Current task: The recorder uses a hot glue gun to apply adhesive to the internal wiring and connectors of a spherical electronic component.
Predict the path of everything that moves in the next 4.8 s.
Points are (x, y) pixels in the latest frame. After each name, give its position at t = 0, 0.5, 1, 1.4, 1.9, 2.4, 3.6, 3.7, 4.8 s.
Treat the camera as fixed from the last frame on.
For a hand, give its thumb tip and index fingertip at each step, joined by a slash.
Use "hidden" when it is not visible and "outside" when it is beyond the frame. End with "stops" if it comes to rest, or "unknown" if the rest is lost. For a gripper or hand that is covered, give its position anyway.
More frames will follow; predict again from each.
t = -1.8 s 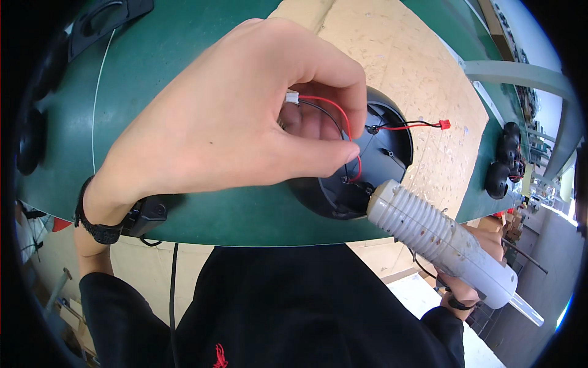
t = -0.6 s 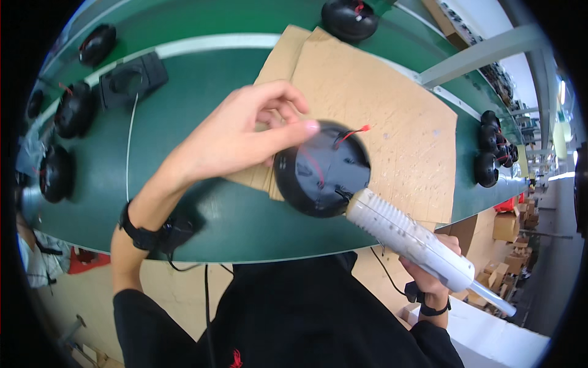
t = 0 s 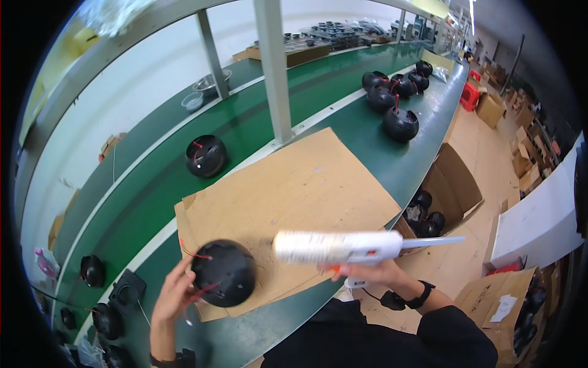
white hot glue gun: (340, 248) (402, 179) (411, 179) (398, 164) (390, 185) (341, 253) (339, 278) (339, 278) (323, 284)
black spherical housing with wires: (223, 273) (307, 118) (355, 105) stops
black spherical housing with wires: (206, 155) (206, 155) (206, 155) (232, 142) (252, 280) (252, 285) stops
left hand: (192, 270)/(193, 249) (295, 106)/(288, 103) (293, 113)/(280, 95) (246, 147)/(218, 127) (260, 301)/(226, 254) (232, 291)/(233, 283) (214, 252)/(220, 253) (213, 252)/(218, 252) (219, 281)/(220, 277)
right hand: (341, 272)/(329, 256) (395, 187)/(388, 181) (407, 192)/(399, 185) (403, 177)/(389, 176) (383, 215)/(372, 207) (345, 281)/(338, 269) (337, 292)/(335, 277) (338, 293)/(336, 277) (321, 306)/(317, 288)

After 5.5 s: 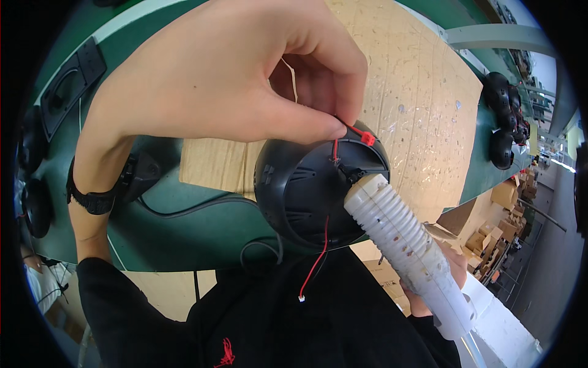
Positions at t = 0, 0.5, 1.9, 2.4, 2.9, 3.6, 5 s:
white hot glue gun: (413, 253) (428, 262) (409, 246) (429, 263) (440, 263) (436, 268) (431, 271)
left hand: (351, 120)/(352, 114) (348, 125)/(349, 120) (261, 282)/(293, 259) (302, 272)/(307, 265) (302, 289)/(310, 265) (283, 291)/(295, 268) (284, 161)/(294, 158)
right hand: (392, 277)/(405, 256) (398, 271)/(409, 255) (409, 256)/(429, 245) (416, 298)/(425, 270) (426, 273)/(453, 255) (427, 283)/(453, 256) (420, 287)/(432, 268)

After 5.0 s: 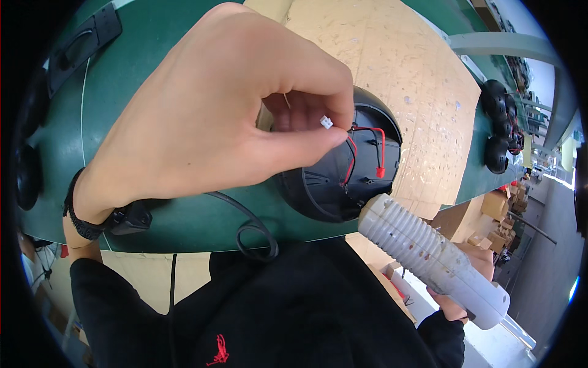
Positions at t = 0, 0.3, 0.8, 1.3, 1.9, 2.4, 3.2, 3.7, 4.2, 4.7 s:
white hot glue gun: (435, 259) (425, 258) (421, 254) (418, 251) (413, 253) (438, 204) (439, 241) (448, 234) (448, 219) (440, 210)
black spherical housing with wires: (338, 156) (338, 156) (338, 156) (338, 156) (338, 156) (323, 135) (484, 150) (489, 148) stops
left hand: (307, 121)/(319, 117) (312, 184)/(326, 180) (295, 192)/(313, 177) (292, 174)/(301, 165) (214, 245)/(322, 63) (274, 102)/(300, 57) (481, 130)/(474, 109) (495, 105)/(489, 108) (438, 42)/(427, 30) outside
right hand: (423, 275)/(435, 256) (414, 274)/(423, 261) (400, 283)/(416, 247) (407, 269)/(444, 248) (387, 282)/(391, 266) (429, 227)/(427, 190) (431, 249)/(428, 231) (439, 242)/(435, 226) (438, 226)/(435, 208) (427, 220)/(429, 202)

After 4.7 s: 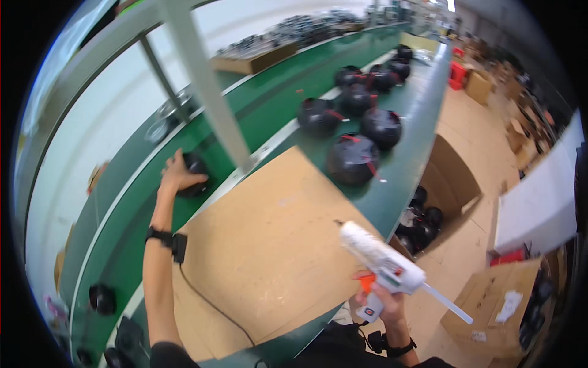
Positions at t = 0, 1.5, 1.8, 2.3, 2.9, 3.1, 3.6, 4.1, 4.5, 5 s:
white hot glue gun: (382, 259) (315, 329) (319, 331) (335, 321) (335, 323) (334, 324) (320, 334) (320, 335) (327, 331) (334, 322)
black spherical housing with wires: (190, 175) (223, 338) stops
left hand: (203, 181)/(177, 149) (206, 319)/(203, 314) (207, 315)/(206, 310) (207, 314)/(206, 309) (205, 312)/(205, 308) (203, 317)/(202, 313) (208, 345)/(204, 340) (199, 335)/(195, 331) (198, 330)/(193, 325) (195, 325)/(192, 321)
right hand: (372, 285)/(366, 267) (320, 350)/(312, 331) (323, 346)/(314, 330) (337, 344)/(335, 321) (341, 352)/(333, 322) (341, 354)/(332, 324) (322, 354)/(321, 339) (320, 352)/(318, 339) (329, 353)/(328, 334) (335, 353)/(342, 321)

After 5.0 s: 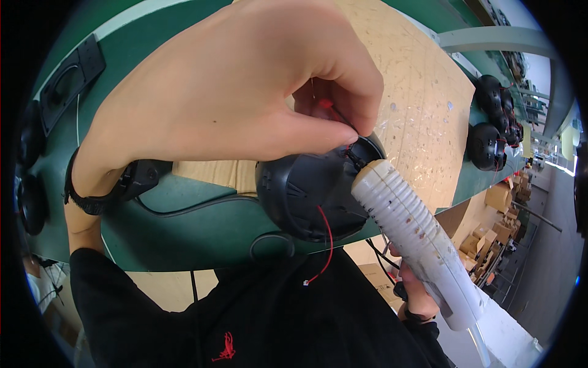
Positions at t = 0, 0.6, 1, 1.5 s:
left hand: (340, 135)/(355, 127) (341, 139)/(355, 128) (292, 162)/(326, 139) (299, 266)/(312, 258)

